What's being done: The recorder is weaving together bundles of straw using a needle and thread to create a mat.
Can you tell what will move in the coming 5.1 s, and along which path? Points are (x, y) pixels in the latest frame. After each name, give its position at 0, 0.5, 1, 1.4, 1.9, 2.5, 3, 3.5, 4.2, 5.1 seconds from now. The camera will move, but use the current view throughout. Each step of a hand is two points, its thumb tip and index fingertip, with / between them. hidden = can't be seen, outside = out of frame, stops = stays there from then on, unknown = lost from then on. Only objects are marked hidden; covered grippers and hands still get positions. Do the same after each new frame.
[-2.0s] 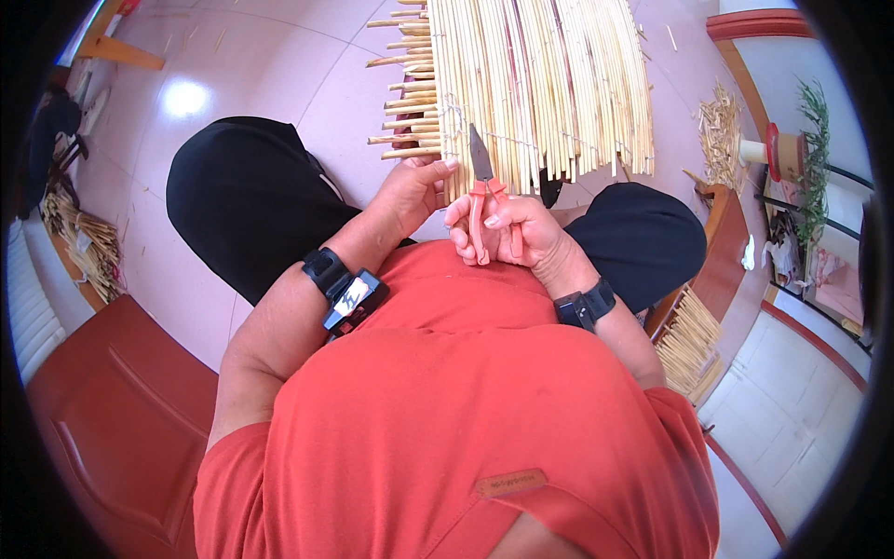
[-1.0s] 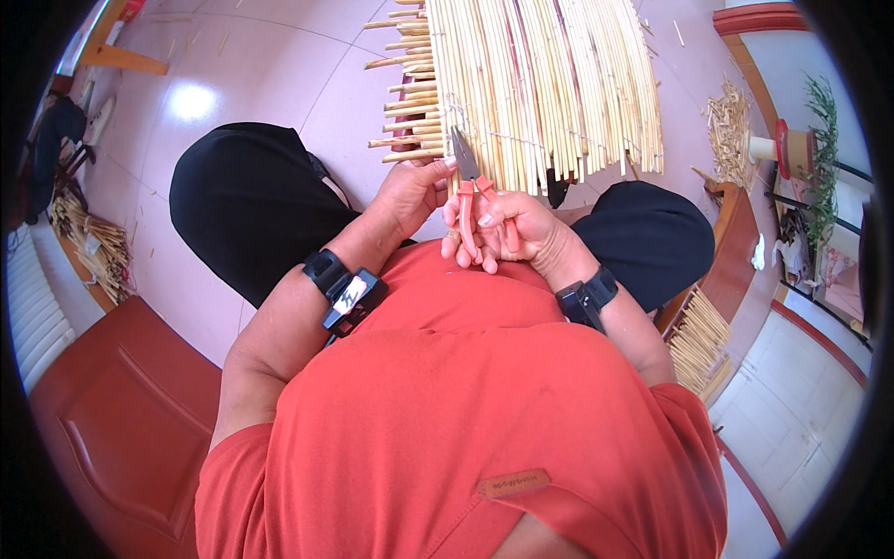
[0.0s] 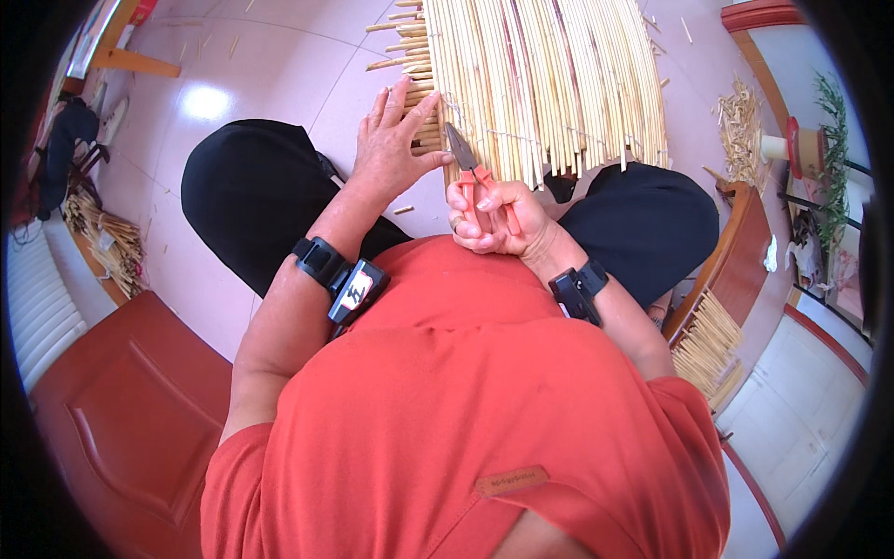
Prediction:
red-handled pliers: (475, 182) (476, 179) (478, 180) (485, 181) (532, 149) (492, 80) (466, 56) (557, 75) (482, 186) (479, 177)
woven straw mat: (534, 81) (534, 81) (534, 81) (534, 81) (537, 66) (540, 58) (529, 74) (527, 37) stops
right hand: (491, 203)/(466, 205) (488, 204)/(469, 205) (487, 205)/(467, 206) (497, 210)/(475, 210) (527, 177)/(510, 169) (491, 97)/(510, 81) (456, 74)/(480, 41) (541, 101)/(539, 93) (485, 205)/(455, 196) (479, 187)/(466, 193)

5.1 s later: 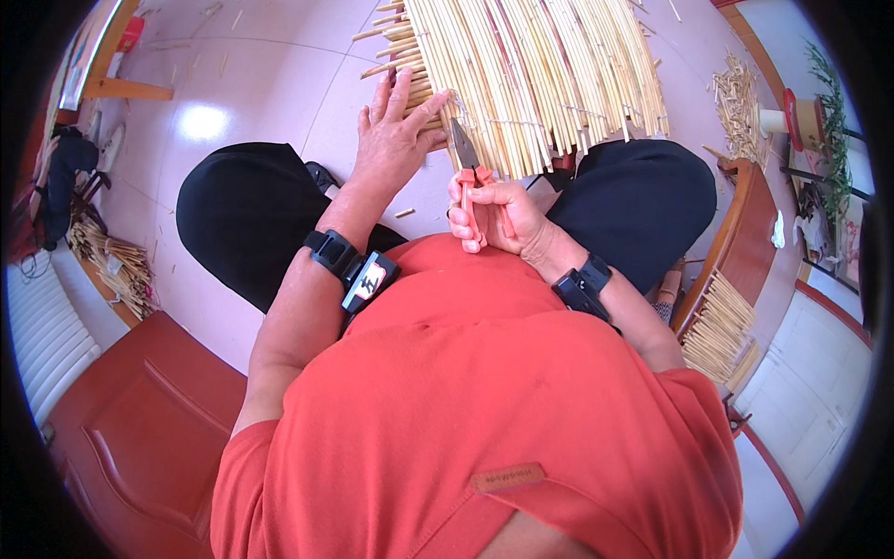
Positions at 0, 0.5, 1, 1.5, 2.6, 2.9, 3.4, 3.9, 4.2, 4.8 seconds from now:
red-handled pliers: (474, 179) (498, 175) (486, 181) (453, 138) (113, 194) (78, 200) (69, 208) hidden hidden hidden
metal needle with white thread: hidden hidden hidden hidden hidden hidden hidden (503, 115) (496, 139) (506, 99)
left hand: (440, 137)/(447, 99) (437, 131)/(444, 93) (435, 152)/(446, 143) (449, 112)/(460, 111) (99, 191)/(104, 176) (80, 195)/(75, 191) (73, 206)/(74, 200) (96, 161)/(95, 153) (177, 88)/(191, 65) (449, 133)/(452, 104)
right hand: (474, 189)/(462, 196) (495, 195)/(476, 199) (473, 206)/(460, 198) (458, 151)/(467, 123) (462, 43)/(455, 54) (483, 51)/(481, 49) (552, 117)/(551, 116) (512, 109)/(511, 111) (502, 139)/(501, 135) (511, 98)/(508, 95)

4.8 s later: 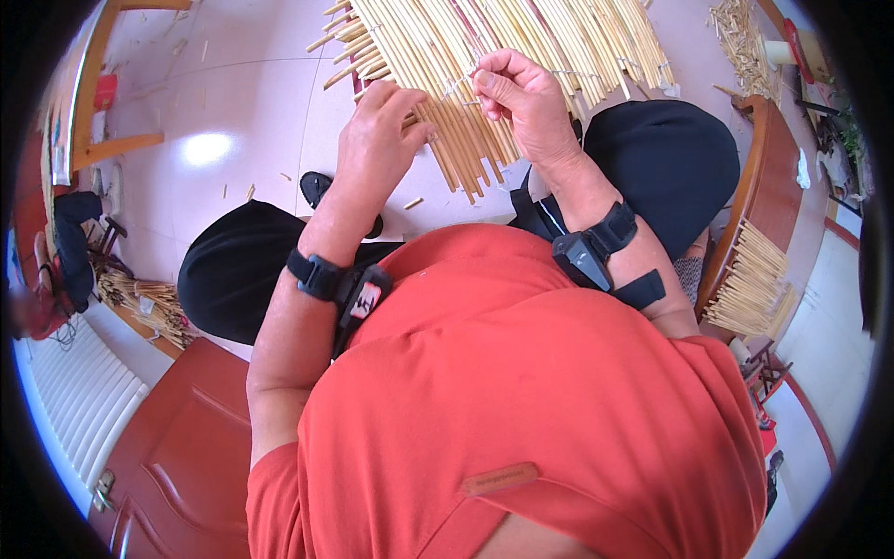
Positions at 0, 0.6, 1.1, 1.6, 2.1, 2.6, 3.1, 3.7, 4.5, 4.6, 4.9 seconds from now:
woven straw mat: (503, 59) (503, 59) (503, 59) (504, 54) (486, 53) outside outside (599, 3) outside outside outside
metal needle with white thread: (471, 77) (475, 93) (459, 108) (464, 119) (458, 94) (418, 51) hidden hidden hidden hidden hidden
left hand: (422, 125)/(417, 93) (183, 152)/(178, 146) (435, 173)/(443, 165) (463, 157)/(469, 133) (443, 141)/(463, 129) (403, 112)/(412, 86) (361, 134)/(326, 98) (417, 159)/(404, 143) (365, 166)/(334, 129) (350, 163)/(318, 126) (288, 122)/(251, 95)
right hand: (477, 76)/(474, 72) (477, 88)/(472, 88) (467, 117)/(466, 112) (473, 120)/(471, 114) (457, 86)/(458, 85) (426, 70)/(428, 68) (581, 62)/(537, 23) (625, 107)/(558, 55) (504, 118)/(462, 83) (462, 123)/(423, 87) (408, 126)/(414, 139)

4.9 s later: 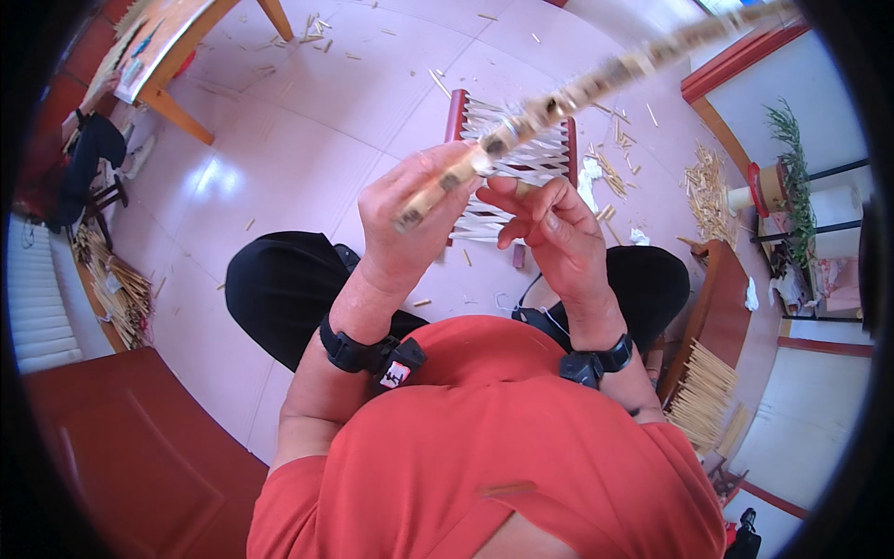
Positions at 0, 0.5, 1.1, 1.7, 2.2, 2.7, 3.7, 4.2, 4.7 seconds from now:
woven straw mat: (580, 95) (518, 68) (528, 84) (509, 100) (522, 153) (508, 187) (539, 169) (634, 84) (620, 155)
metal needle with white thread: hidden (497, 175) (484, 130) (615, 180) (546, 219) (512, 221) (593, 240) (676, 336) (638, 361)
left hand: (468, 181)/(465, 152) (433, 161)/(419, 135) (457, 170)/(446, 148) (433, 161)/(419, 132) (453, 210)/(443, 185) (444, 257)/(446, 265) (555, 235)/(559, 233) (553, 201)/(560, 171) (534, 235)/(526, 202)
right hand: (550, 210)/(541, 219) (504, 193)/(508, 186) (499, 161)/(494, 160) (606, 198)/(582, 182) (555, 207)/(548, 210) (519, 217)/(517, 224) (598, 228)/(598, 232) (688, 319)/(679, 324) (661, 329)/(651, 350)

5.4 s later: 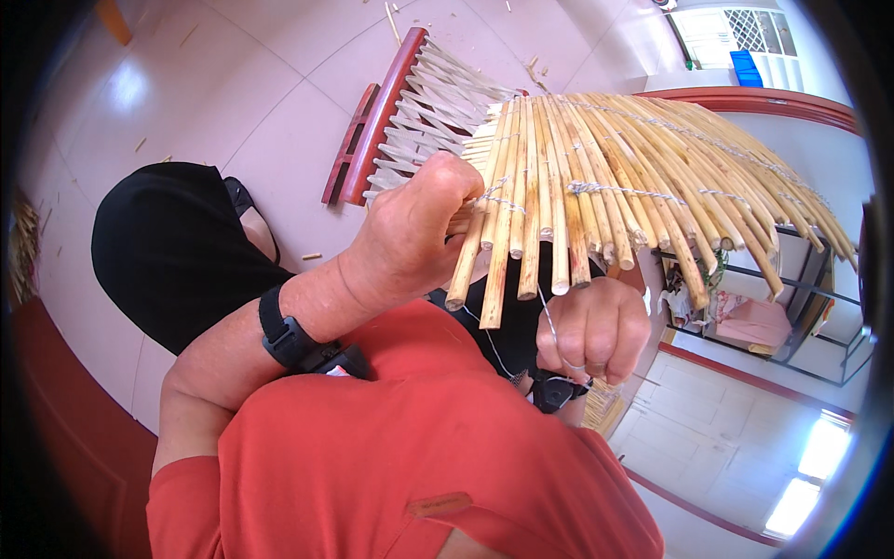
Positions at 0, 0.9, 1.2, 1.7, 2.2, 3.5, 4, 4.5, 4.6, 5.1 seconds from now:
woven straw mat: (608, 175) (609, 128) (513, 47) (452, 27) (441, 28) (468, 150) (466, 147) (466, 143) stops
metal needle with white thread: (587, 380) (607, 351) (575, 299) (523, 225) (530, 198) (478, 160) (487, 158) (489, 148) (498, 149) (524, 151)
left hand: (491, 232)/(473, 191) (481, 207)/(489, 173) (436, 139)/(434, 104) (378, 105)/(359, 60) (366, 93)/(349, 39) (386, 185)/(377, 147) (384, 184)/(376, 151) (376, 166)/(376, 152) (378, 167)/(378, 155) (388, 173)/(386, 157)
right hand: (625, 371)/(616, 381) (618, 336)/(609, 338) (585, 284)/(575, 281) (545, 225)/(525, 218) (549, 197)/(531, 194) (479, 161)/(474, 166) (498, 157)/(494, 160) (501, 150)/(496, 155) (508, 149)/(501, 154) (528, 146)/(523, 151)

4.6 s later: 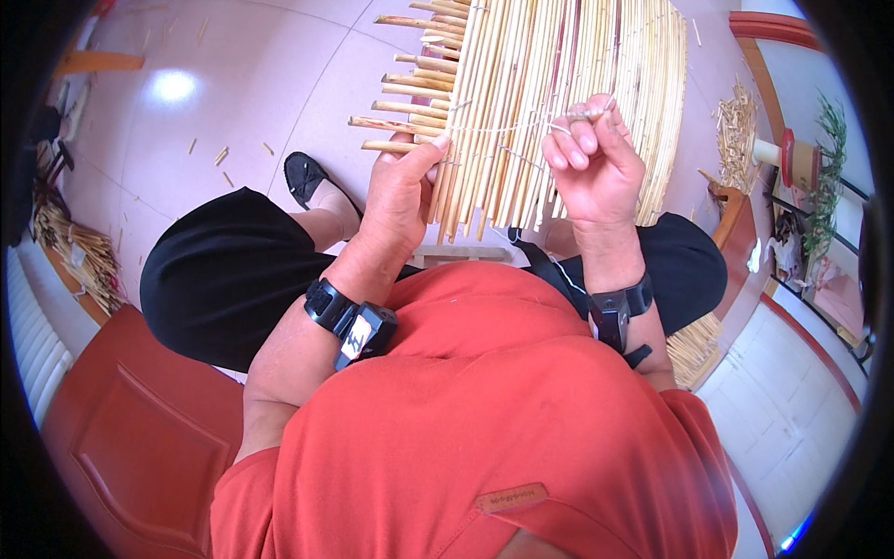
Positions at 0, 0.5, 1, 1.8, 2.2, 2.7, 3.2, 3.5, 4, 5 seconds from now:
woven straw mat: (553, 98) (552, 94) (559, 91) (605, 77) (619, 13) (728, 53) (668, 48) (668, 47) (663, 65) (685, 95)
metal needle with white thread: (598, 112) (633, 114) (593, 107) (676, 142) (690, 188) (601, 280) (572, 212) (546, 202) (570, 192) (585, 251)
left hand: (444, 140)/(445, 119) (457, 149)/(454, 122) (476, 145)/(470, 113) (492, 143)/(492, 93) (408, 178)/(397, 91) (461, 228)/(433, 129) (442, 205)/(297, 67) (438, 218)/(299, 68) (443, 236)/(341, 105) (467, 258)/(308, 72)
right hand: (610, 112)/(602, 118) (637, 108)/(631, 114) (608, 103)/(603, 103) (682, 153)/(667, 149) (738, 232)/(713, 211) (646, 293)/(653, 289) (605, 268)/(609, 258) (577, 254)/(585, 233) (598, 258)/(598, 226) (614, 292)/(609, 266)

